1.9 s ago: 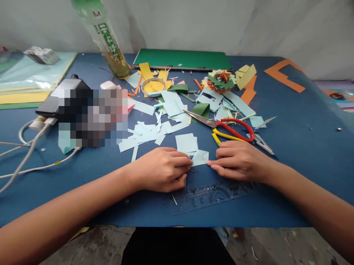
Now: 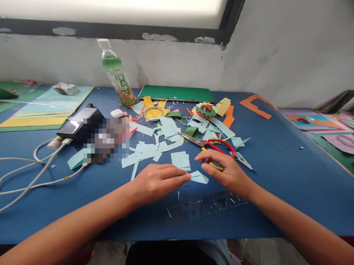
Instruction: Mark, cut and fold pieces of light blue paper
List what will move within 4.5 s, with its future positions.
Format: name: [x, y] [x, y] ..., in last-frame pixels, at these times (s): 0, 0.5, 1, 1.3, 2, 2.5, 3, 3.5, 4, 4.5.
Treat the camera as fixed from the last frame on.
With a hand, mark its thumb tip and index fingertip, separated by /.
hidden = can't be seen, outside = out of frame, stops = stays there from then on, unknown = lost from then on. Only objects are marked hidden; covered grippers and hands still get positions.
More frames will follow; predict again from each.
small folded light blue paper: [198, 177] [199, 182] [191, 181] [190, 176] [194, 173] [194, 170] [193, 185] [192, 176] [190, 175] [189, 181]
left hand: [182, 182]/[191, 179] [184, 184]/[193, 181] [186, 182]/[189, 185] [182, 174]/[185, 174] [184, 176]/[186, 180] [187, 182]/[187, 187] [187, 178]/[192, 174] [187, 173]/[187, 173] [186, 177]/[186, 172] [190, 190]/[189, 183]
right hand: [203, 164]/[199, 165] [194, 177]/[196, 180] [194, 182]/[194, 188] [200, 177]/[199, 183] [212, 164]/[207, 168] [197, 174]/[197, 178] [197, 180]/[201, 186] [192, 182]/[187, 171] [198, 173]/[189, 168] [192, 174]/[185, 172]

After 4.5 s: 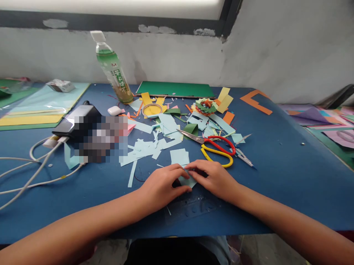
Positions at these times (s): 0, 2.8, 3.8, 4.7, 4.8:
small folded light blue paper: [188, 179] [185, 179] [188, 173] stops
left hand: [189, 188]/[188, 180] [176, 180]/[176, 184] [187, 183]/[182, 182] [182, 185]/[187, 182] [181, 185]/[188, 182]
right hand: [191, 171]/[184, 170] [194, 177]/[187, 176] [195, 178]/[193, 183] [190, 172]/[195, 174] [190, 172]/[195, 174]

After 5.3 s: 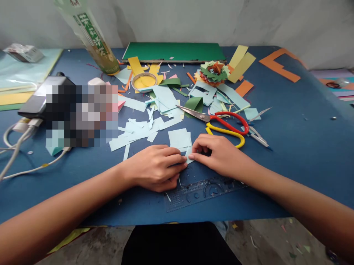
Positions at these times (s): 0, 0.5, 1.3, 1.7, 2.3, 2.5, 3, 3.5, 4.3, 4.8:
small folded light blue paper: [188, 155] [191, 155] [187, 162] [186, 161] [187, 159] [187, 160] [183, 163] stops
left hand: [178, 173]/[187, 168] [181, 178]/[190, 165] [102, 113]/[68, 90] [116, 120]/[97, 93] [182, 166]/[176, 166] [186, 168]/[182, 158] [178, 168]/[181, 159] [175, 171]/[176, 170] [177, 163]/[182, 164] [178, 163]/[182, 161]
right hand: [191, 154]/[196, 157] [191, 158]/[195, 155] [195, 157]/[195, 160] [192, 156]/[194, 162] [191, 163]/[195, 166] [191, 164]/[190, 168] [190, 163]/[189, 167] [196, 160]/[191, 163] [193, 160]/[187, 164] [190, 161]/[184, 160]

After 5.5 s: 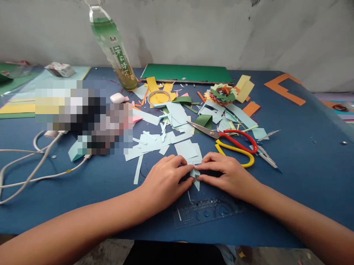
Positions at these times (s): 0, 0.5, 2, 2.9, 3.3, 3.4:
small folded light blue paper: [196, 178] [195, 179] [203, 171] [200, 172] stops
smartphone: [109, 129] [109, 129] [109, 129] [108, 132] [113, 123] [111, 122]
left hand: [193, 177]/[194, 171] [192, 179]/[194, 177] [183, 163]/[185, 152] [100, 145]/[90, 135] [115, 136]/[98, 124] [113, 136]/[93, 117]
right hand: [200, 175]/[194, 170] [200, 175]/[196, 179] [204, 171]/[203, 163] [202, 169]/[201, 163] [202, 170]/[200, 164] [202, 172]/[199, 165]

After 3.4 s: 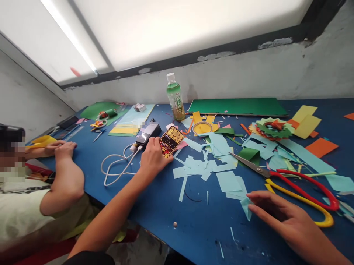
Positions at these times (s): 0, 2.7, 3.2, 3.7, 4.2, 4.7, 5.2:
smartphone: [169, 143] [164, 157] stops
left hand: [170, 154]/[161, 140] [161, 150]/[157, 145] outside [171, 263]/[186, 230] [155, 158]/[156, 148] stops

